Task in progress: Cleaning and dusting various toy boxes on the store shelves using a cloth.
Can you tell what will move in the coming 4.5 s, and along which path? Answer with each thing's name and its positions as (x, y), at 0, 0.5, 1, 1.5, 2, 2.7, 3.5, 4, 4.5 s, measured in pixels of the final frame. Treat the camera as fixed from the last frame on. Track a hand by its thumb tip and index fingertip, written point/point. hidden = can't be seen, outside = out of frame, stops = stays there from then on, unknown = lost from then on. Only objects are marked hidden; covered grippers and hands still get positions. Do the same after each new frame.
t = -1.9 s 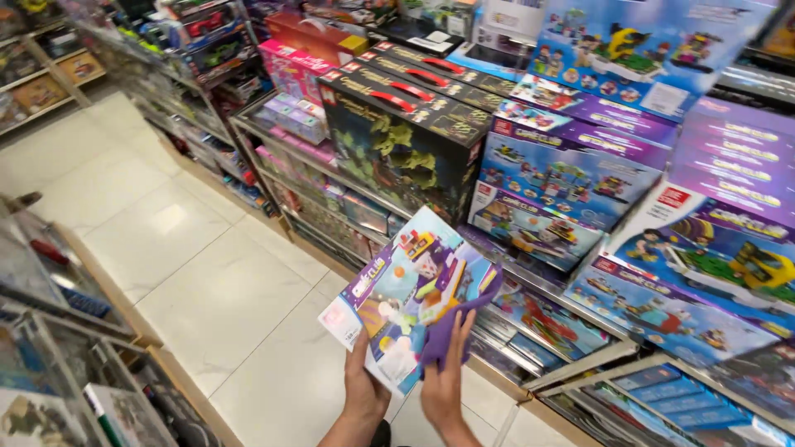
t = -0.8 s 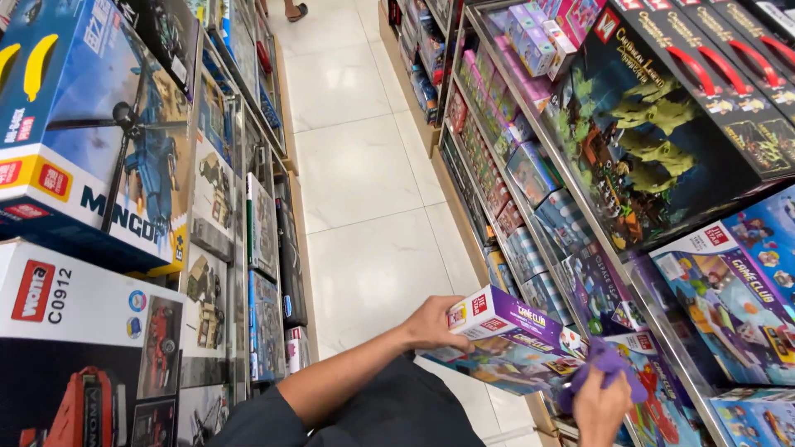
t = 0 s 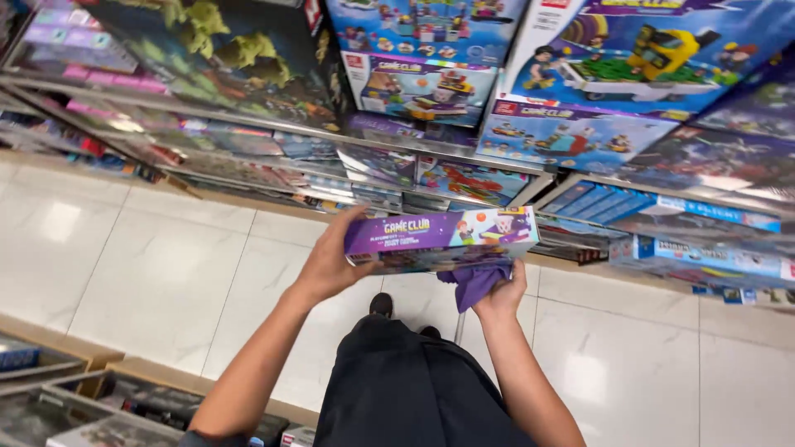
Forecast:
purple cloth: (475, 281) (453, 215) (544, 229) (724, 22) (735, 39) (671, 197) (426, 300) (371, 307) (391, 296)
small Game Club box with basketball picture: (441, 241) (420, 151) (421, 124) (415, 114) (403, 110) (414, 122) stops
large Game Club box with yellow arcade picture: (646, 56) (646, 56) (646, 56) (609, 54) (638, 60) (614, 234) (407, 321) (351, 337) (325, 295)
left hand: (381, 266)/(366, 206) (356, 142)/(370, 100) (363, 120)/(365, 81) (373, 110)/(376, 90) (482, 120)/(474, 66) (517, 220)/(513, 154) (377, 315)/(368, 276) (338, 350)/(325, 310) (314, 352)/(289, 305)
right hand: (518, 257)/(494, 239) (486, 190)/(473, 185) (568, 209)/(566, 206) (597, 20)/outside (610, 59)/outside (555, 214)/(575, 128) (352, 311)/(357, 262) (330, 326)/(332, 273) (351, 324)/(365, 277)

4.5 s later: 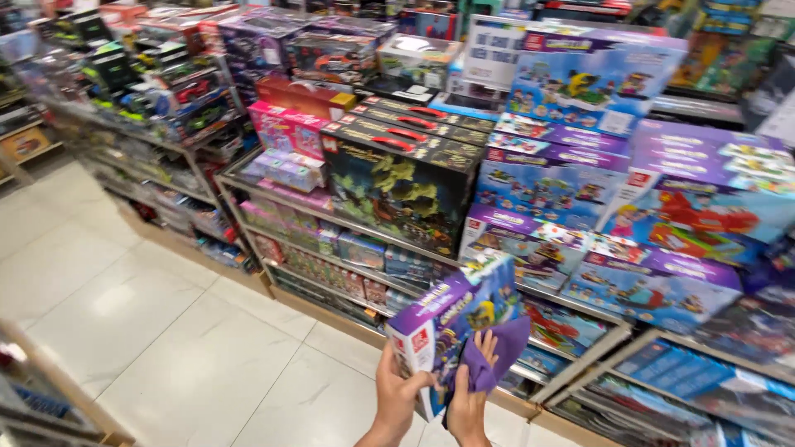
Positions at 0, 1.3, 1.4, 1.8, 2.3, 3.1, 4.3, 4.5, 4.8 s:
purple cloth: (497, 351) outside outside (663, 375) (754, 369) outside outside outside outside
large Game Club box with yellow arcade picture: (457, 325) (619, 390) (633, 380) (653, 303) (655, 213) (655, 211) (701, 217) stops
left hand: (431, 378)/(418, 337) (566, 386)/(553, 341) (590, 368)/(575, 322) (617, 282)/(616, 239) (605, 206)/(613, 165) (601, 200)/(612, 161) (698, 250)/(713, 208) (688, 250)/(705, 209) (751, 242)/(777, 206)
right hand: (462, 366)/(476, 334) (718, 439)/(688, 406) (724, 433)/(695, 400) (698, 363)/(680, 341) (787, 364)/(782, 354) outside outside outside outside

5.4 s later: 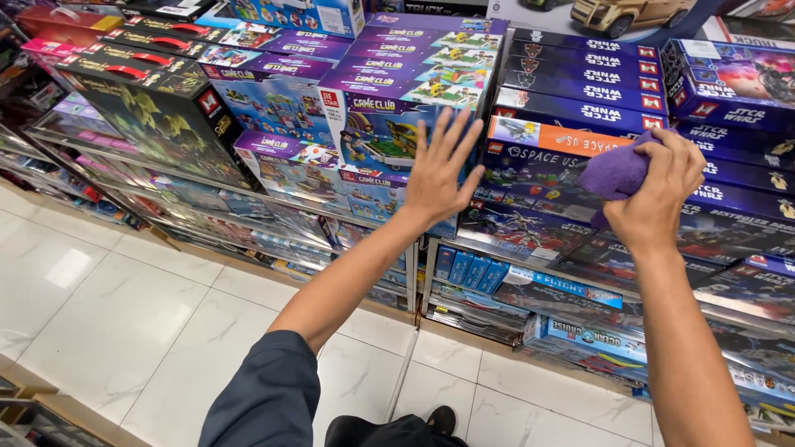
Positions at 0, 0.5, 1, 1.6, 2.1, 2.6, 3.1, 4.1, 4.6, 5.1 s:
purple cloth: (617, 171) (630, 170) (501, 280) (493, 322) (459, 346) (590, 347) (675, 325) (598, 122) (577, 130) (515, 278)
Space Us box with orange edge: (559, 161) (557, 160) (448, 301) (365, 356) (428, 306) (536, 362) (621, 319) (435, 32) (548, 114) (548, 114)
Star Wars box with robot warrior picture: (578, 110) (578, 110) (578, 110) (578, 110) (578, 110) (578, 110) (578, 110) (537, 134) (550, 132) (549, 268)
left hand: (480, 164)/(476, 118) (487, 180)/(480, 136) (440, 305)/(435, 261) (365, 348)/(358, 313) (411, 335)/(388, 311) (465, 360)/(454, 335) (506, 337)/(501, 315) (347, 74)/(360, 88) (416, 131)/(395, 137) (502, 301)/(489, 254)
right hand: (621, 183)/(642, 157) (631, 176)/(648, 157) (513, 294)/(499, 241) (494, 304)/(486, 293) (481, 330)/(455, 305) (580, 352)/(580, 340) (649, 318)/(640, 300) (563, 136)/(572, 95) (577, 135)/(574, 97) (536, 279)/(511, 220)

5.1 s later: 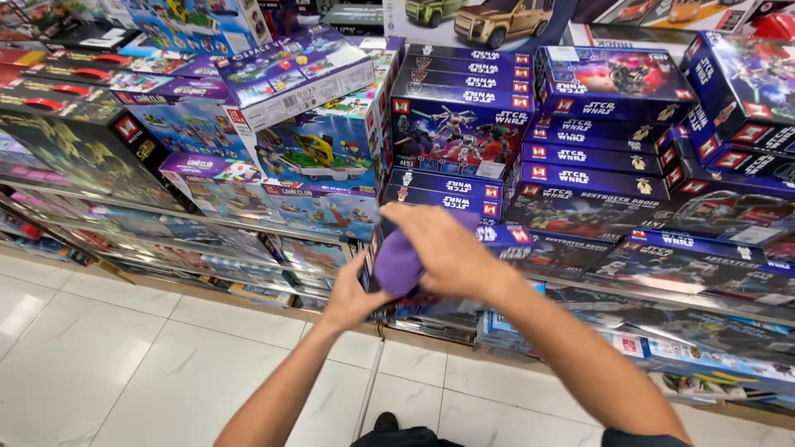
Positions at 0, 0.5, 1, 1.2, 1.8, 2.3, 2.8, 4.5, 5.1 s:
purple cloth: (400, 263) (415, 310) (441, 316) (405, 334) (432, 302) (420, 313) (478, 278) hidden (447, 311)
Star Wars box with robot warrior picture: (447, 255) (389, 350) (384, 387) (372, 401) (328, 387) (357, 314) (265, 89) (303, 69) (303, 69)
Star Wars box with robot warrior picture: (457, 134) (457, 134) (457, 134) (457, 134) (457, 134) (457, 134) (457, 134) hidden (399, 335)
left hand: (404, 288)/(393, 246) (373, 361)/(359, 333) (360, 400)/(342, 372) (364, 406)/(340, 374) (304, 431)/(281, 418) (344, 359)/(319, 343) (172, 91)/(169, 87) (376, 196)/(338, 131) (374, 343)/(365, 318)
right hand: (424, 264)/(387, 210) (413, 325)/(396, 284) (435, 313)/(419, 294) (392, 334)/(383, 304) (440, 277)/(417, 284) (423, 292)/(406, 295) (479, 268)/(486, 257) unknown

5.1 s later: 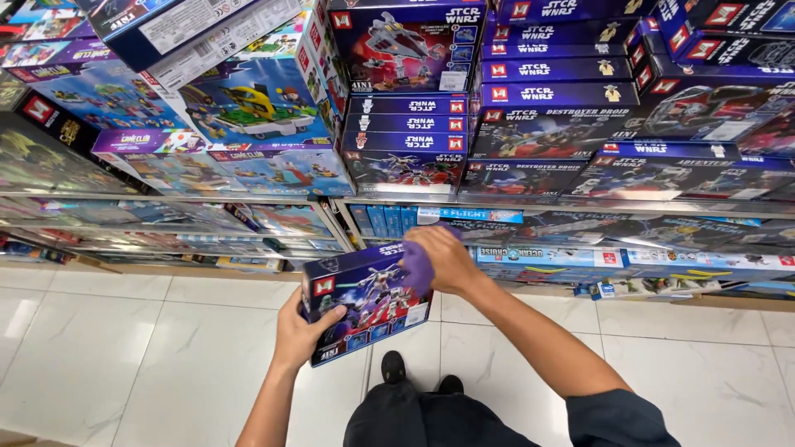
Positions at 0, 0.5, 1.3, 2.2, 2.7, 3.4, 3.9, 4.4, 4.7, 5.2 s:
purple cloth: (419, 264) (398, 305) (468, 260) outside (410, 12) (388, 127) (423, 204) (423, 213) (417, 259) (444, 243)
Star Wars box with robot warrior picture: (369, 300) (321, 261) (376, 270) outside outside outside stops
Star Wars box with spaceship picture: (407, 50) (407, 50) (407, 50) (407, 50) (384, 45) (368, 145) (379, 261) (343, 253) (344, 217) (361, 226)
left hand: (349, 310)/(335, 286) (311, 312)/(288, 303) (334, 292)/(314, 267) outside outside (344, 191)/(330, 138) (364, 281)/(350, 265) (320, 286)/(319, 275) (314, 274)/(313, 249) (334, 281)/(328, 259)
right hand: (397, 272)/(403, 241) (410, 279)/(381, 278) (451, 251)/(450, 247) (395, 7)/outside (401, 30)/outside (407, 125)/(356, 59) (386, 218)/(393, 185) (377, 241)/(393, 193) (393, 247)/(411, 217) (437, 223)/(412, 214)

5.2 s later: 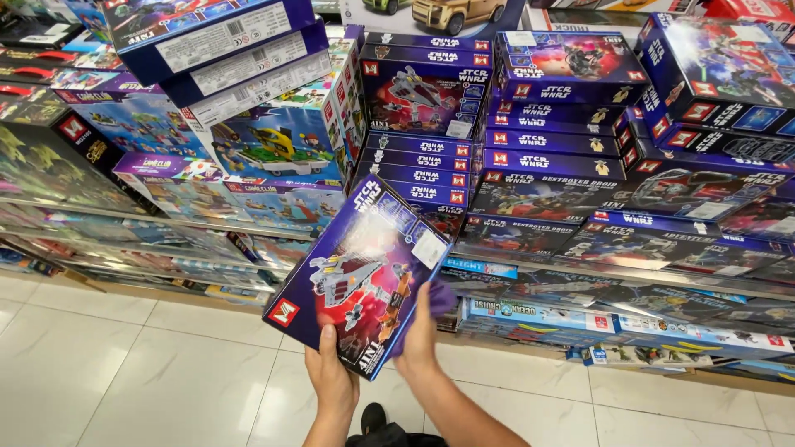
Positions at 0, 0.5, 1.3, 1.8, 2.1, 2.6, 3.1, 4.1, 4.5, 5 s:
purple cloth: (437, 302) (480, 285) (448, 341) (446, 325) (471, 130) (437, 79) (413, 87) (475, 334) (444, 356) (391, 404)
Star Wars box with spaceship picture: (360, 276) (354, 337) (324, 329) (282, 237) (250, 168) (180, 16) stops
Star Wars box with spaceship picture: (425, 94) (425, 94) (425, 94) (425, 94) (425, 94) (415, 102) (417, 88) (426, 386) (426, 410) (417, 387)
left hand: (326, 326)/(324, 303) (320, 369)/(313, 352) (264, 345)/(269, 323) unknown
right hand: (432, 282)/(410, 270) (470, 284)/(466, 271) (463, 319)/(448, 319) (471, 305)/(463, 299) (468, 111)/(467, 111) (417, 112)/(420, 61) (411, 103)/(403, 72) (458, 346)/(445, 328) (428, 362)/(416, 358) outside/(334, 403)

